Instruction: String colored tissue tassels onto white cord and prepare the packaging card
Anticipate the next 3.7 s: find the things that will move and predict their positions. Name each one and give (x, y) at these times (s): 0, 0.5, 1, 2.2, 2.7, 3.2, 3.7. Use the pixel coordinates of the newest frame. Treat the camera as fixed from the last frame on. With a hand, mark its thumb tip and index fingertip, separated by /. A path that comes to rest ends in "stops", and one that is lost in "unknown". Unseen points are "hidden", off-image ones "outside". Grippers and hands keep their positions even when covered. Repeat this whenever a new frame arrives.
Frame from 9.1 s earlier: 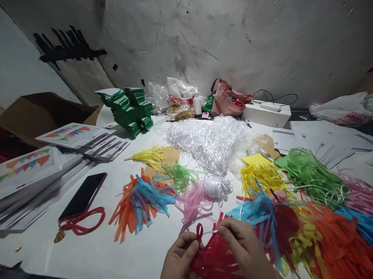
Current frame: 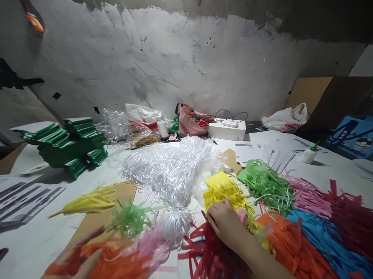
light blue tissue tassel: hidden (220, 250) (212, 263) (203, 257) stops
red tissue tassel: (207, 250) (170, 269) hidden outside stops
orange tissue tassel: hidden (90, 263) hidden outside outside outside outside
white cord: hidden (220, 218) (167, 270) (171, 266) outside outside outside
right hand: (209, 214)/(208, 222) (227, 214)/(226, 222) (218, 227)/(218, 233) outside outside outside outside

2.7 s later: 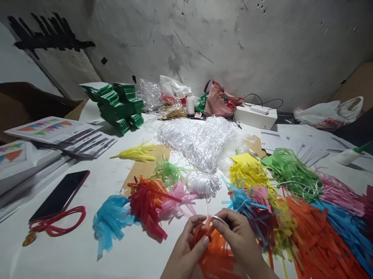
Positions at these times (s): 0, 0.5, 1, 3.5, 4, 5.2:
orange tissue tassel: (214, 250) (214, 258) (215, 261) (207, 258) (211, 255) (248, 208)
white cord: (217, 219) (218, 216) (216, 217) (210, 238) (209, 237) hidden
left hand: (210, 237)/(207, 220) (211, 231)/(209, 238) (210, 233)/(208, 237) (203, 240)/(201, 240) (205, 236)/(202, 237) (157, 209)/(164, 214)
right hand: (211, 222)/(209, 228) (211, 226)/(207, 223) (211, 227)/(206, 226) (212, 242)/(204, 244) (218, 244)/(218, 254) (211, 207)/(207, 188)

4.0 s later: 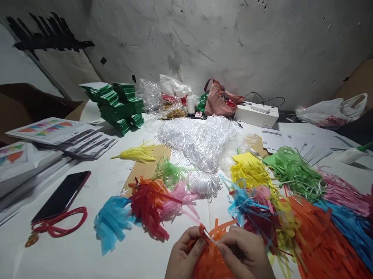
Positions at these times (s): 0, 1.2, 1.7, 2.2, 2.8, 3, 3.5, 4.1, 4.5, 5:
orange tissue tassel: (213, 257) (258, 219) stops
light green tissue tassel: (168, 172) (168, 172) (174, 177) (178, 185) (210, 237) (206, 243) (204, 245) (200, 230) (201, 231) (203, 233)
white cord: (211, 238) hidden hidden hidden (194, 206) (202, 202) (207, 207) stops
left hand: (206, 237)/(203, 238) (158, 210)/(165, 215) (172, 154)/(170, 152) (174, 176)/(169, 183) (201, 222)/(203, 216) (201, 224)/(203, 226) (201, 226)/(204, 231) (202, 222)/(199, 227) (203, 224)/(199, 229) (204, 227)/(201, 231)
right hand: (220, 246)/(219, 255) (212, 208)/(209, 188) unknown

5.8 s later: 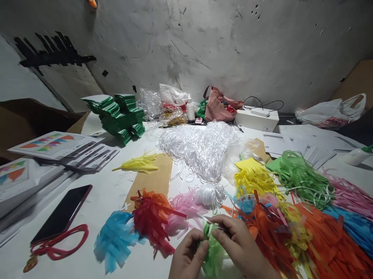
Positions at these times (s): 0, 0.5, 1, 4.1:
light green tissue tassel: (212, 251) (212, 251) (211, 251) (258, 226)
yellow tissue tassel: (140, 164) (140, 164) (140, 164) (217, 255)
white cord: (211, 222) (210, 229) (212, 226) (223, 225)
left hand: (207, 241)/(206, 244) (204, 236)/(202, 237) (201, 237)/(201, 235) unknown
right hand: (213, 230)/(208, 230) (220, 231)/(217, 239) (218, 229)/(215, 234) (219, 230)/(213, 229)

